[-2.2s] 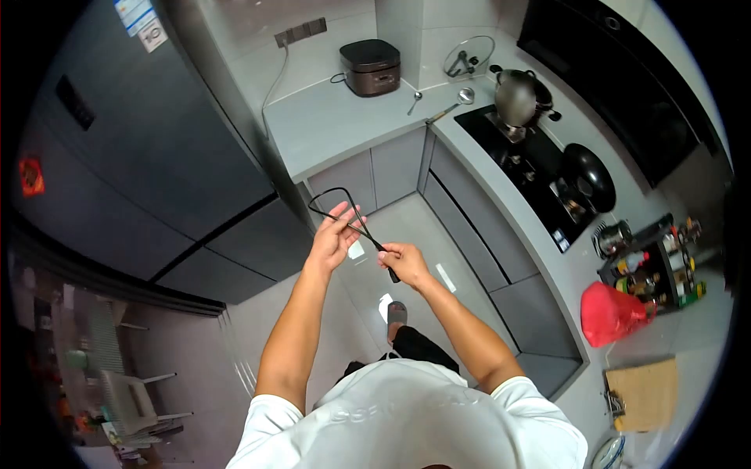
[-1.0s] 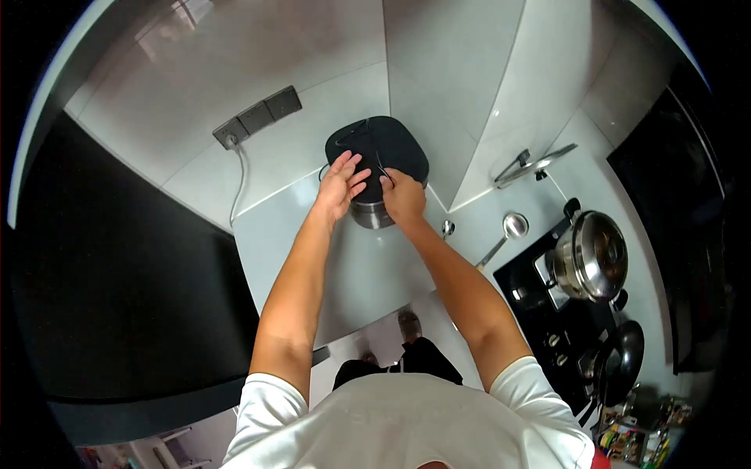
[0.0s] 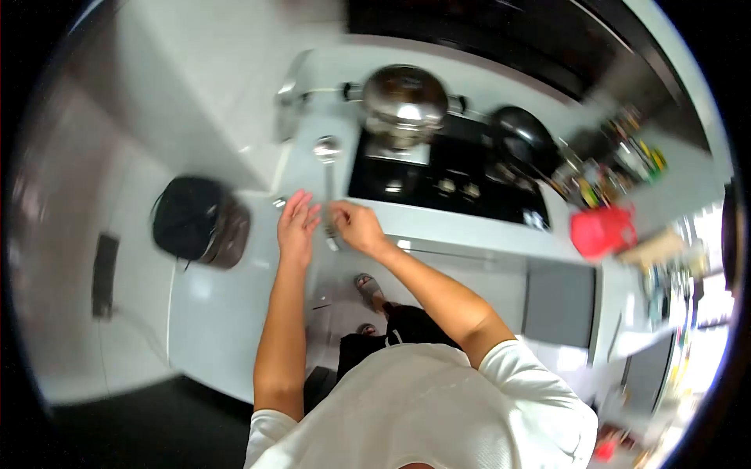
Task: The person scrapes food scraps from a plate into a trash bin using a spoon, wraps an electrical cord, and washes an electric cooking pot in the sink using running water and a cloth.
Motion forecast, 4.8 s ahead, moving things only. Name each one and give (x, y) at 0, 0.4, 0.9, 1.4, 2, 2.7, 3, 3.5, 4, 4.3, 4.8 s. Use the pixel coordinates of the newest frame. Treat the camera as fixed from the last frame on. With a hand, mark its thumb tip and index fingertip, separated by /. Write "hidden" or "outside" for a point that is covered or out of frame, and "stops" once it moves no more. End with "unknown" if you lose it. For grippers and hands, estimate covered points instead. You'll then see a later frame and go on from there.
pair of brown chopsticks: hidden (614, 338) (614, 338) (615, 332) (612, 323) (653, 335) (658, 322) (650, 306) (649, 304) (654, 300) (654, 297)
left hand: (304, 206)/(302, 191) (519, 265)/(520, 253) (610, 347)/(611, 342) (620, 341)/(619, 338) (626, 336)/(623, 336) (661, 344)/(661, 344) (668, 329)/(668, 329) (666, 313)/(664, 312) (668, 311)/(665, 310) (672, 310)/(670, 308) (680, 301)/(676, 303)
right hand: (338, 214)/(334, 207) (532, 288)/(531, 281) (606, 364)/(607, 359) (617, 353)/(617, 352) (624, 346)/(624, 344) (662, 348)/(662, 346) (668, 333)/(668, 331) (664, 316)/(663, 315) (664, 314)/(664, 311) (669, 313)/(669, 310) (682, 305)/(685, 304)

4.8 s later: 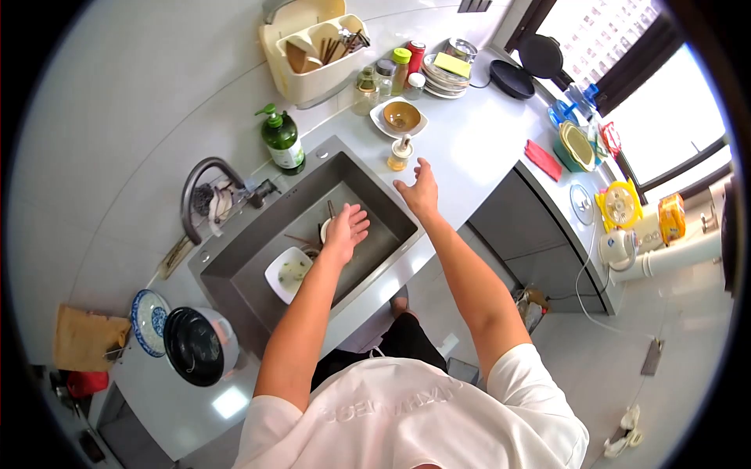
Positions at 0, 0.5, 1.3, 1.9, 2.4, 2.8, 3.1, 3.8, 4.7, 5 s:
glass oil bottle with cream lid: (400, 154) (398, 153) (207, 357) (151, 465) (121, 468) hidden hidden hidden (35, 313) (36, 315)
left hand: (346, 205)/(358, 206) (366, 166)/(377, 173) (206, 391)/(217, 363) outside/(165, 464) outside unknown
right hand: (396, 183)/(421, 160) (395, 157)/(406, 130) (216, 389)/(177, 342) outside outside unknown

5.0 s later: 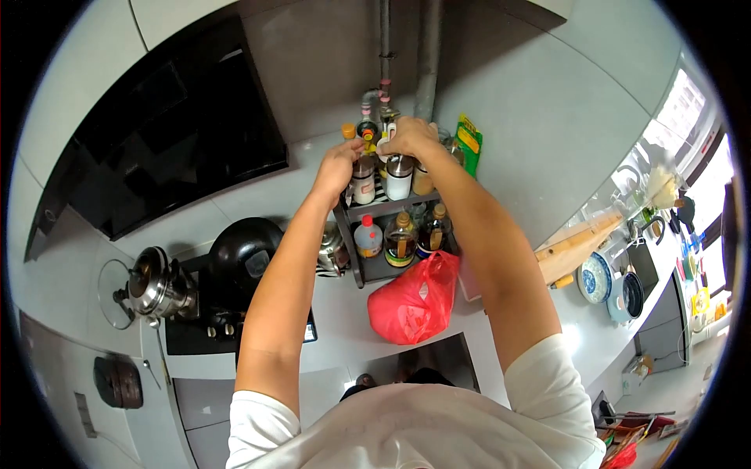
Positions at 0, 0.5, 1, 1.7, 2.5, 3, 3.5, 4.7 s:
light blue electric pot with black interior: (627, 297) (627, 297) (627, 297) (627, 297) (627, 297) (627, 297) (627, 297) (639, 274)
left hand: (353, 153)/(361, 141) (422, 194)/(432, 177) (582, 358)/(585, 353) (640, 373)/(639, 371) (678, 308)/(676, 307) (665, 277)/(662, 275) (653, 276)/(648, 272) (633, 276)/(632, 280)
right hand: (382, 154)/(398, 138) (476, 212)/(486, 190) (593, 373)/(597, 362) (643, 388)/(644, 383) (682, 319)/(681, 316) (670, 285)/(668, 283) (644, 288)/(641, 284) (647, 266)/(644, 262)

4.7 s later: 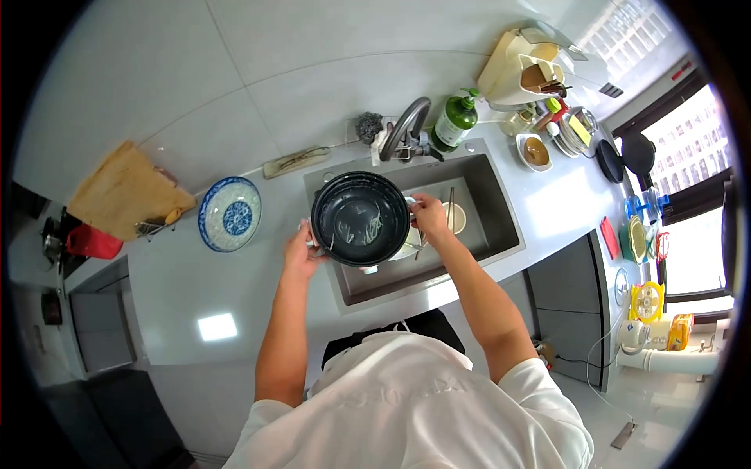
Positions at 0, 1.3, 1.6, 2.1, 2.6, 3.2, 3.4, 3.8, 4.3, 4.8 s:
light blue electric pot with black interior: (360, 219) (473, 156) (477, 147) (477, 149) (477, 163) (401, 205) (390, 206) (392, 215) (408, 211) (410, 207)
white dishcloth: (387, 142) (387, 142) (387, 142) (387, 142) (387, 142) (387, 142) (389, 139) (398, 158) (405, 215) (405, 215)
left hand: (302, 221)/(313, 228) (428, 156)/(435, 166) (436, 143)/(436, 152) (436, 145)/(439, 155) (431, 164)/(437, 173) (354, 220)/(362, 222) (342, 223)/(352, 225) (344, 228)/(353, 230) (364, 221)/(371, 226) (367, 215)/(374, 221)
right hand: (412, 206)/(411, 198) (484, 101)/(476, 94) (487, 99)/(480, 93) (485, 101)/(480, 95) (490, 101)/(485, 91) (406, 145)/(396, 141) (394, 141)/(385, 136) (414, 150)/(412, 144) (439, 166)/(435, 160) (440, 161)/(436, 153)

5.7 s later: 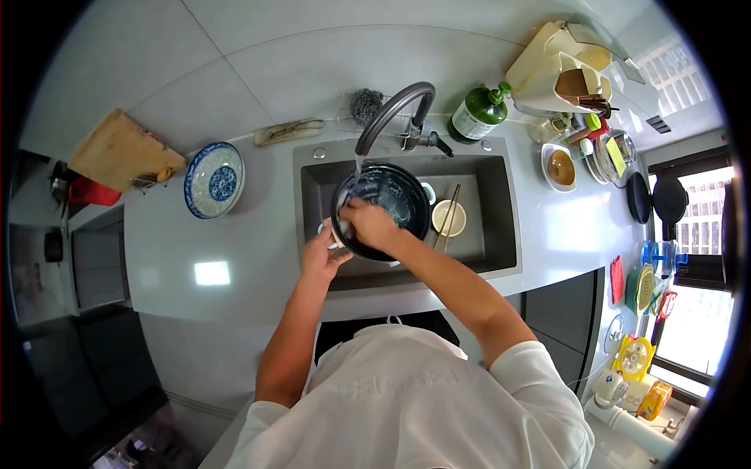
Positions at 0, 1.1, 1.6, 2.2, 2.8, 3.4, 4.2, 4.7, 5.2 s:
light blue electric pot with black interior: (381, 211) (369, 215) (373, 225) (363, 210) (354, 210) (362, 215) (373, 224) (360, 219) (362, 223)
white dishcloth: (349, 219) (333, 208) (333, 214) (351, 237) (363, 237) (377, 176) (374, 198) (380, 227) (381, 231)
left hand: (325, 220)/(338, 224) (315, 229)/(329, 233) (322, 234)/(332, 239) (312, 217)/(323, 222) (303, 218)/(315, 223) (308, 221)/(320, 227) (321, 225)/(331, 232) (310, 224)/(320, 230) (311, 226)/(322, 232)
right hand: (353, 228)/(346, 215) (329, 213)/(327, 209) (329, 210)/(332, 215) (359, 243)/(360, 244) (374, 237)/(382, 234) (383, 201)/(381, 194) (384, 196)/(386, 195) (388, 230)/(390, 228) (394, 224)/(394, 220)

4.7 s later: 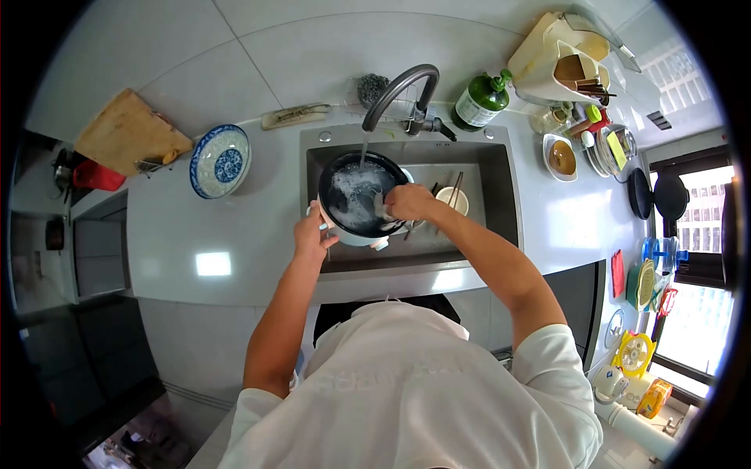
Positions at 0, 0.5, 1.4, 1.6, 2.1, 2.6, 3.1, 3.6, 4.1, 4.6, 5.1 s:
light blue electric pot with black interior: (364, 198) (366, 202) (369, 209) (363, 209) (359, 210) (369, 220) (381, 214) (380, 209) (373, 197) stops
white dishcloth: (384, 208) (384, 211) (346, 217) (351, 207) (362, 212) (367, 212) (364, 204) (362, 198) (374, 198) (374, 198) (384, 192)
left hand: (315, 201)/(324, 209) (316, 203)/(326, 211) (319, 213)/(328, 220) (316, 210)/(323, 217) (312, 201)/(318, 211) (317, 213)/(325, 223) (328, 208)/(337, 216) (329, 209)/(339, 213) (322, 201)/(333, 205) (321, 191)/(329, 200) (378, 214)/(387, 194)
right hand: (392, 209)/(393, 209) (398, 203)/(397, 200) (351, 220)/(342, 213) (355, 210)/(348, 202) (374, 211)/(364, 204) (371, 225)/(362, 215) (372, 217)/(364, 207) (373, 213)/(367, 205) (410, 177)/(418, 157) (414, 205)/(422, 191) (412, 209)/(419, 205)

